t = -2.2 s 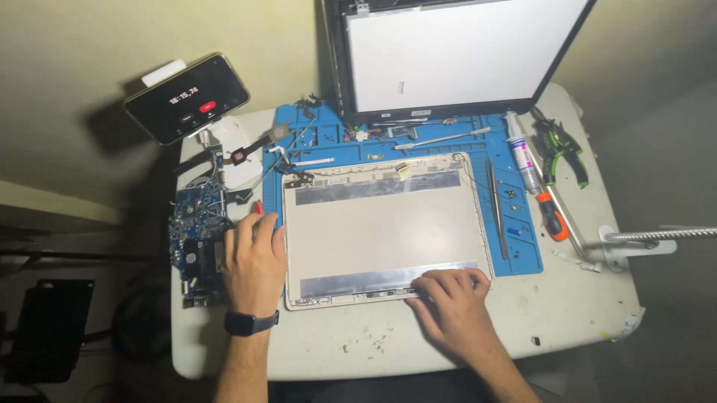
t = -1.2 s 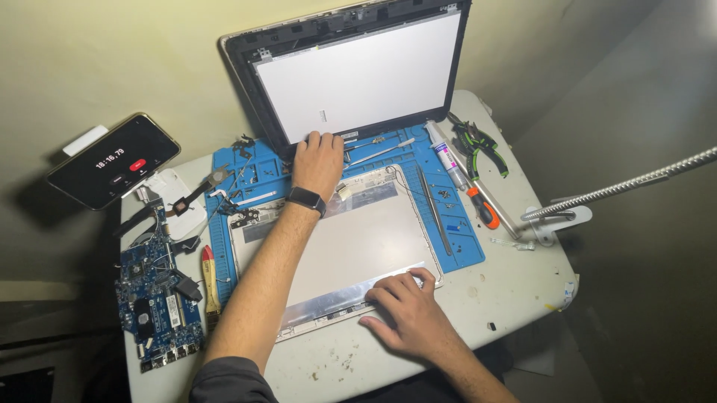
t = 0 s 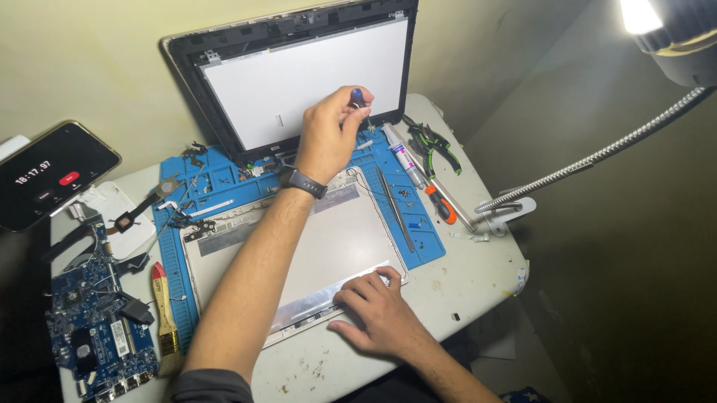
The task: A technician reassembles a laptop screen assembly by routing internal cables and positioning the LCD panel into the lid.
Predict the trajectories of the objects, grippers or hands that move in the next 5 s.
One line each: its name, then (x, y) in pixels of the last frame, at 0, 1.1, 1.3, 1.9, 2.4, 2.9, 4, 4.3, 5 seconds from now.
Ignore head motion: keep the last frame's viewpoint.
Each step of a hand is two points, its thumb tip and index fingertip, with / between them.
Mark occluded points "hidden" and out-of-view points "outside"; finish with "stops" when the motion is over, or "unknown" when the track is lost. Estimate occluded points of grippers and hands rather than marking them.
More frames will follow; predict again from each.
blue-capped precision screwdriver: (361, 110) (199, 242) (201, 241) (179, 243) (160, 246) (229, 256) (243, 249) (229, 248) (135, 222)
tiny screw: hidden hidden hidden hidden (283, 250) (284, 240) (286, 236) (283, 229) hidden
left hand: (364, 108)/(371, 101) (157, 241)/(160, 234) (160, 239)/(165, 233) (123, 248)/(132, 240) (90, 255)/(105, 246) (187, 263)/(196, 258) (231, 249)/(233, 246) (204, 249)/(204, 247) (112, 211)/(120, 210)
right hand: (329, 324)/(340, 303) (414, 191)/(413, 188) (413, 191)/(412, 187) (396, 204)/(400, 208) (283, 245)/(285, 234) (294, 239)/(288, 235) (292, 239)/(289, 229) (295, 236)/(290, 224) (276, 267)/(275, 260)

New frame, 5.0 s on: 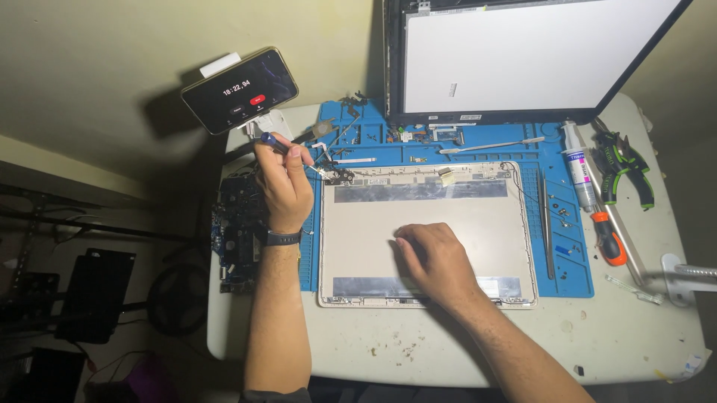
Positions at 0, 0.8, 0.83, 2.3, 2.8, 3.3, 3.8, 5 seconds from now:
blue-capped precision screwdriver: (296, 158) (304, 148) (303, 148) (317, 158) stops
left hand: (290, 145)/(295, 145) (308, 139)/(299, 143) (308, 141)/(298, 144) (306, 157)/(321, 150) (313, 159)/(312, 155) (314, 149)/(295, 145) (313, 157)/(313, 150) (328, 146)/(298, 144)
right hand: (400, 241)/(400, 235) (401, 242)/(401, 236) (401, 243)/(401, 236) (401, 249)/(402, 241) (400, 250)/(402, 242) (399, 254)/(400, 243) stops

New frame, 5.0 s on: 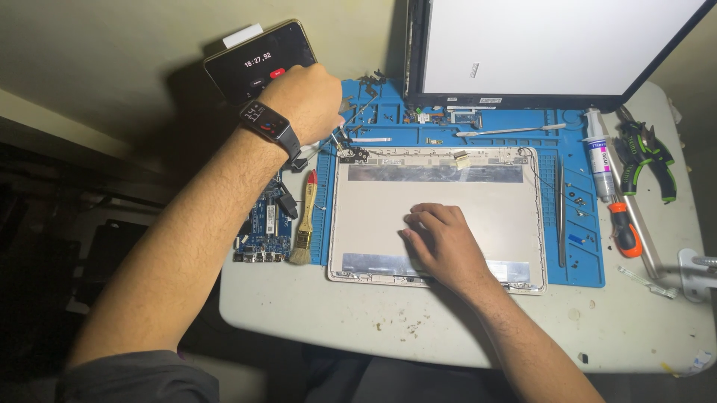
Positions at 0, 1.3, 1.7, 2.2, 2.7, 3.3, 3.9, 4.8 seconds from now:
blue-capped precision screwdriver: (334, 137) (337, 133) (338, 137) (338, 138) (337, 137) (358, 110) (387, 155) (387, 166)
left hand: (343, 120)/(314, 117) (325, 130)/(322, 128) (343, 130)/(320, 125) (327, 112)/(314, 120) (339, 133)/(309, 122) (340, 105)/(326, 111) (369, 164)/(362, 170) (377, 170)/(365, 178)
right hand: (405, 234)/(406, 222) (403, 235)/(406, 223) (404, 236)/(406, 222) (404, 236)/(406, 221) (403, 237)/(406, 221) (394, 245)/(397, 225) (577, 218)/(563, 214) (583, 194)/(574, 197)

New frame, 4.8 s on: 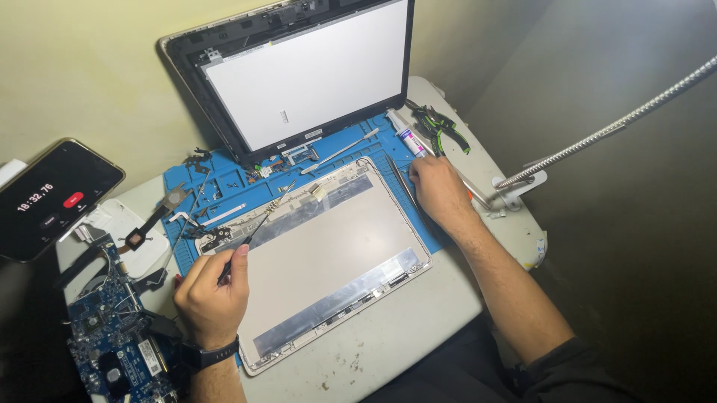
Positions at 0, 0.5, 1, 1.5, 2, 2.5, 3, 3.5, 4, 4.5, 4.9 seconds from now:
blue-capped precision screwdriver: (251, 236) (240, 244) (248, 257) (262, 258) (267, 258) (268, 258) (250, 247) (164, 255) (184, 239) (191, 236) (201, 234)
tiny screw: hidden (338, 211) (308, 218) (313, 221) (318, 225) (318, 225) hidden hidden hidden hidden hidden
left hand: (242, 245)/(236, 258) (228, 255)/(220, 267) (236, 265)/(226, 278) (253, 264)/(239, 275) (256, 265)/(242, 274) (256, 266)/(250, 266) (234, 259)/(231, 256) (148, 259)/(147, 256) (158, 241)/(160, 239) (168, 228)/(167, 237) (175, 213)/(171, 231)
right hand: (418, 176)/(414, 180) (342, 212)/(339, 197) (317, 227)/(312, 217) (318, 228)/(315, 216) (320, 225)/(318, 213) (322, 225)/(317, 218) (315, 234)/(317, 210) (312, 255)/(306, 237) (314, 256)/(307, 236) (305, 264)/(298, 236) (293, 375)/(279, 360)

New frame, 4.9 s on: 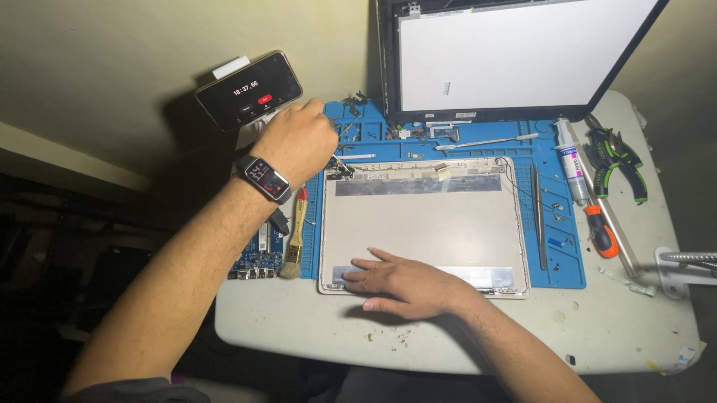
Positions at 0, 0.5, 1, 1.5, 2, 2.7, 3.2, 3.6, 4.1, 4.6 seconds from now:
left hand: (323, 134)/(314, 147) (334, 138)/(330, 142) (328, 129)/(329, 131) (339, 136)/(326, 130) (314, 124)/(325, 139) (319, 123)/(324, 140) (339, 134)/(321, 136) (330, 126)/(327, 140) (334, 135)/(331, 143) (329, 123)/(328, 141)
right hand: (352, 305)/(345, 289) (364, 277)/(363, 265) (364, 281)/(364, 264) (370, 282)/(364, 264) (369, 282)/(363, 263) (370, 275)/(362, 246) (378, 261)/(364, 247) stops

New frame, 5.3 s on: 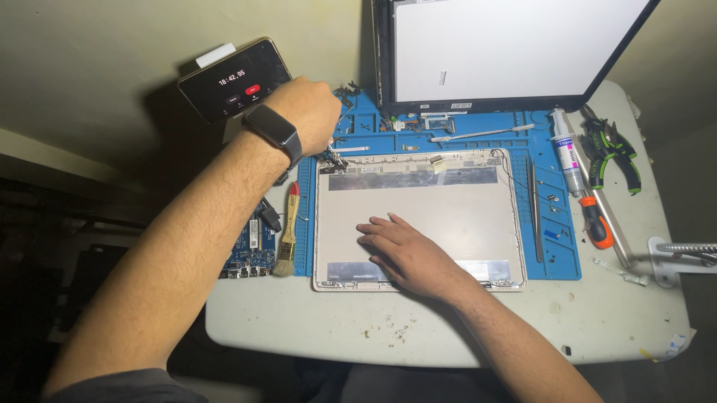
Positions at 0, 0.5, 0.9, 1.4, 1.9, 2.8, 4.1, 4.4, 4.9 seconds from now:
blue-capped precision screwdriver: (330, 150) (333, 149) (331, 133) (356, 145) (366, 148) (379, 168) (369, 163) (352, 186) (365, 237)
tiny screw: hidden hidden hidden hidden hidden hidden (493, 173) (422, 192) (421, 204)
left hand: (326, 134)/(316, 127) (326, 134)/(318, 127) (314, 127)/(306, 121) (329, 168)/(336, 166) (335, 169)/(346, 159) (354, 183)/(359, 177) (353, 180)/(353, 172) (333, 204)/(334, 197) (344, 257)/(345, 251)
right hand: (369, 258)/(361, 241) (369, 257)/(361, 241) (370, 259)/(361, 241) (369, 257)/(362, 240) (371, 257)/(362, 239) (581, 192)/(582, 184) (492, 176)/(497, 172) (418, 196)/(419, 186) (428, 205)/(422, 199)

